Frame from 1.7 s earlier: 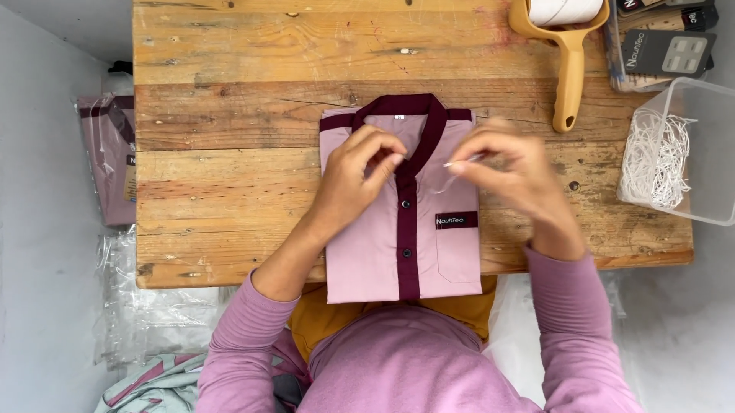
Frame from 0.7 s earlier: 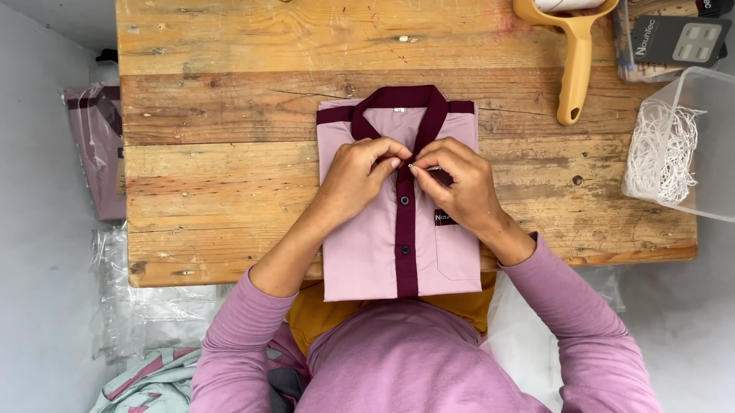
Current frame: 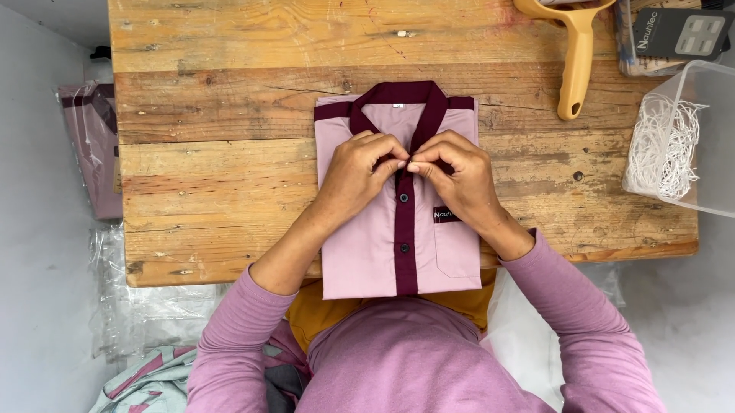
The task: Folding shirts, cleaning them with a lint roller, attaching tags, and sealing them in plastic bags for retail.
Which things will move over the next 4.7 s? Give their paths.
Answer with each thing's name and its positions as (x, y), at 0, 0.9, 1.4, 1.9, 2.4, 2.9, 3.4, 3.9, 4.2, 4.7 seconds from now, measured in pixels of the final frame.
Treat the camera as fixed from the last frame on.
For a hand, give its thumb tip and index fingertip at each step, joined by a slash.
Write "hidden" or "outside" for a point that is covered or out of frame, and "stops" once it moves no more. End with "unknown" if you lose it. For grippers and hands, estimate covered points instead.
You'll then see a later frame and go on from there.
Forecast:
white tag string: (408, 164) (403, 156) (409, 161) (412, 162) (434, 177) (439, 181) (433, 179) (397, 148) (396, 146) hidden
brown and black hang tag: hidden hidden hidden hidden outside outside (591, 44) (408, 210) (407, 206) (408, 204)
left hand: (405, 163)/(408, 161) (378, 152)/(382, 138) (390, 149)/(386, 150) (389, 157)/(385, 156) (391, 161)/(391, 157) (395, 164)/(397, 158) (395, 158)/(397, 153) (396, 151)/(397, 144) (393, 146)/(393, 139) (394, 160)/(398, 152)
right hand: (409, 162)/(410, 162) (421, 166)/(430, 169) (424, 166)/(433, 170) (427, 170)/(438, 173) (527, 82)/(513, 79) outside (614, 58)/outside (396, 164)/(402, 147) (399, 154)/(405, 150) (403, 152)/(406, 150)

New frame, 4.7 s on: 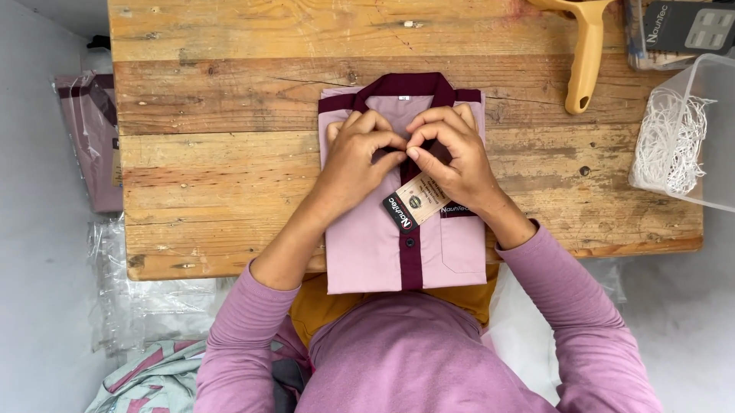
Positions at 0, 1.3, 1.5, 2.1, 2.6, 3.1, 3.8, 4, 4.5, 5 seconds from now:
white tag string: hidden (404, 154) (404, 158) (408, 154) hidden hidden hidden hidden hidden (436, 160)
brown and black hang tag: (417, 201) (421, 198) (425, 198) (373, 178) (391, 175) (389, 177) (388, 179) (388, 181) (391, 180) (399, 177)
left hand: (400, 156)/(404, 148) (393, 144)/(396, 135) (395, 214)/(374, 200) (369, 135)/(396, 134) (390, 138)/(388, 134) (394, 137)/(391, 138) (405, 148)/(403, 148) (402, 148)/(401, 146) (396, 141)/(394, 143) (392, 144)/(394, 134)
right hand: (410, 148)/(412, 146) (405, 149)/(410, 145) (406, 149)/(410, 146) (410, 151)/(415, 149) (406, 149)/(411, 146) (408, 147)/(412, 143) (408, 143)/(411, 144) (408, 144)/(410, 145) (410, 144)/(414, 142) (446, 163)/(445, 144)

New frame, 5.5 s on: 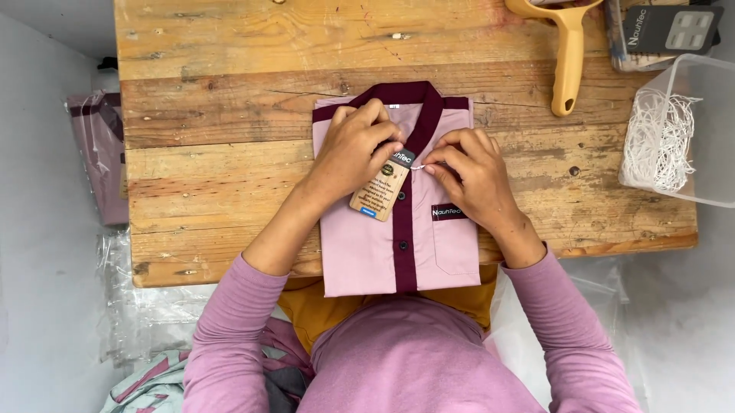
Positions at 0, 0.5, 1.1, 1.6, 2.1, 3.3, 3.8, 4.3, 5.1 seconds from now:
white tag string: (417, 168) (422, 159) (426, 146) (420, 119) (423, 112) hidden hidden (409, 149) (415, 127)
brown and black hang tag: (381, 186) (395, 171) (397, 178) (393, 182) (390, 181) (370, 181) (400, 161) (387, 163) (391, 164)
left hand: (400, 145)/(402, 135) (386, 116)/(390, 113) (389, 115)/(400, 113) (426, 124)/(409, 68) (422, 125)/(398, 101) (407, 147)/(411, 145) (403, 131)/(402, 137) (405, 132)/(399, 129) (405, 129)/(411, 115)
right hand: (427, 165)/(430, 162) (432, 158)/(436, 159) (442, 131)/(443, 135) (426, 114)/(429, 114) (451, 112)/(428, 104) (407, 150)/(408, 158) (416, 132)/(417, 133) (446, 117)/(434, 116) (419, 130)/(422, 130)

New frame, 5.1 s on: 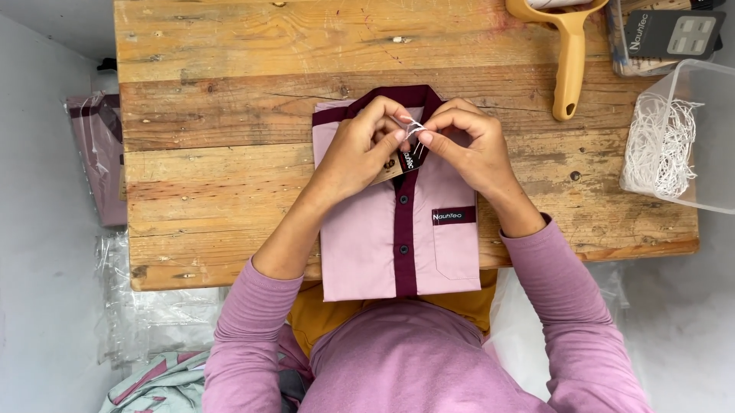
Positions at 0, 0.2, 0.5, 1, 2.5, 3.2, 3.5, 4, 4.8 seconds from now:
white tag string: (415, 132) (425, 127) (431, 110) (431, 113) (430, 127) (432, 140) (450, 132) hidden hidden
brown and black hang tag: (390, 169) (388, 189) (393, 181) (395, 186) (387, 186) (382, 192) (375, 200) (371, 188) (396, 198)
left hand: (405, 133)/(411, 120) (418, 152)/(414, 142) (426, 143)/(426, 137) (431, 142)/(431, 138) (428, 132)/(432, 129) (431, 143)/(434, 139) (423, 148)/(436, 142) (406, 149)/(406, 144) (401, 152)/(398, 152)
right hand: (419, 135)/(422, 134) (421, 132)/(423, 131) (422, 126)/(424, 126) (424, 123)/(426, 121) (420, 139)/(427, 124) (434, 133)/(432, 133) (442, 128)/(450, 127) (409, 151)/(414, 153) (408, 153)/(409, 152)

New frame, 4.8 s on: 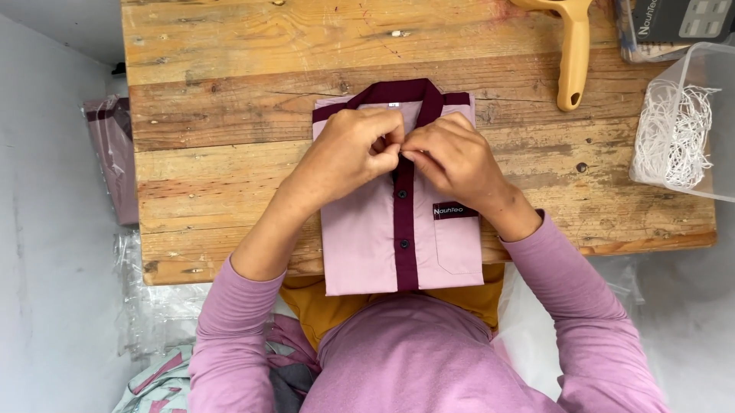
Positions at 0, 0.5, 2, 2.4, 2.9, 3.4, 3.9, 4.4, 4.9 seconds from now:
white tag string: hidden (420, 153) (409, 134) (409, 136) (405, 138) (388, 132) (384, 120) (383, 146) (381, 176)
brown and black hang tag: (394, 194) (409, 201) (392, 188) (392, 189) (386, 188) (371, 183) (369, 184) (359, 205) (371, 211)
left hand: (398, 148)/(395, 149) (414, 146)/(414, 148) (398, 128)/(402, 134) (409, 137)/(405, 132) (399, 130)/(394, 130) (378, 121)/(375, 120) (311, 81)/(316, 76) (346, 106)/(352, 105) (385, 153)/(386, 144)
right hand: (404, 149)/(405, 148) (416, 139)/(417, 135) (415, 134)/(415, 135) (414, 138)/(416, 135) (405, 149)/(407, 141) (411, 152)/(396, 151) (384, 172)/(349, 171) (365, 202)/(359, 200) (400, 161)/(387, 148)

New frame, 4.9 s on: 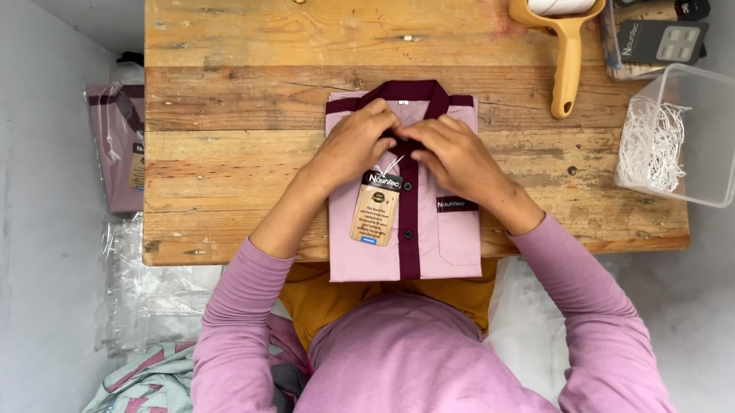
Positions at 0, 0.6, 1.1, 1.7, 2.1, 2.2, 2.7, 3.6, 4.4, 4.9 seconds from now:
left hand: (395, 145)/(396, 137) (407, 149)/(399, 150) (410, 142)/(404, 146) (406, 155)/(405, 151) (411, 151)/(416, 144) (411, 149)/(416, 140) (411, 152)/(414, 142) (411, 143)/(411, 142) (352, 99)/(345, 94) (408, 202)/(387, 146)
right hand: (410, 151)/(400, 138) (417, 154)/(416, 153) (412, 143)/(415, 142) (415, 136)/(417, 137) (418, 135)/(421, 140) (419, 135)/(421, 139) (420, 133)/(420, 138) (411, 145)/(423, 142) (455, 104)/(470, 93) (410, 198)/(435, 151)

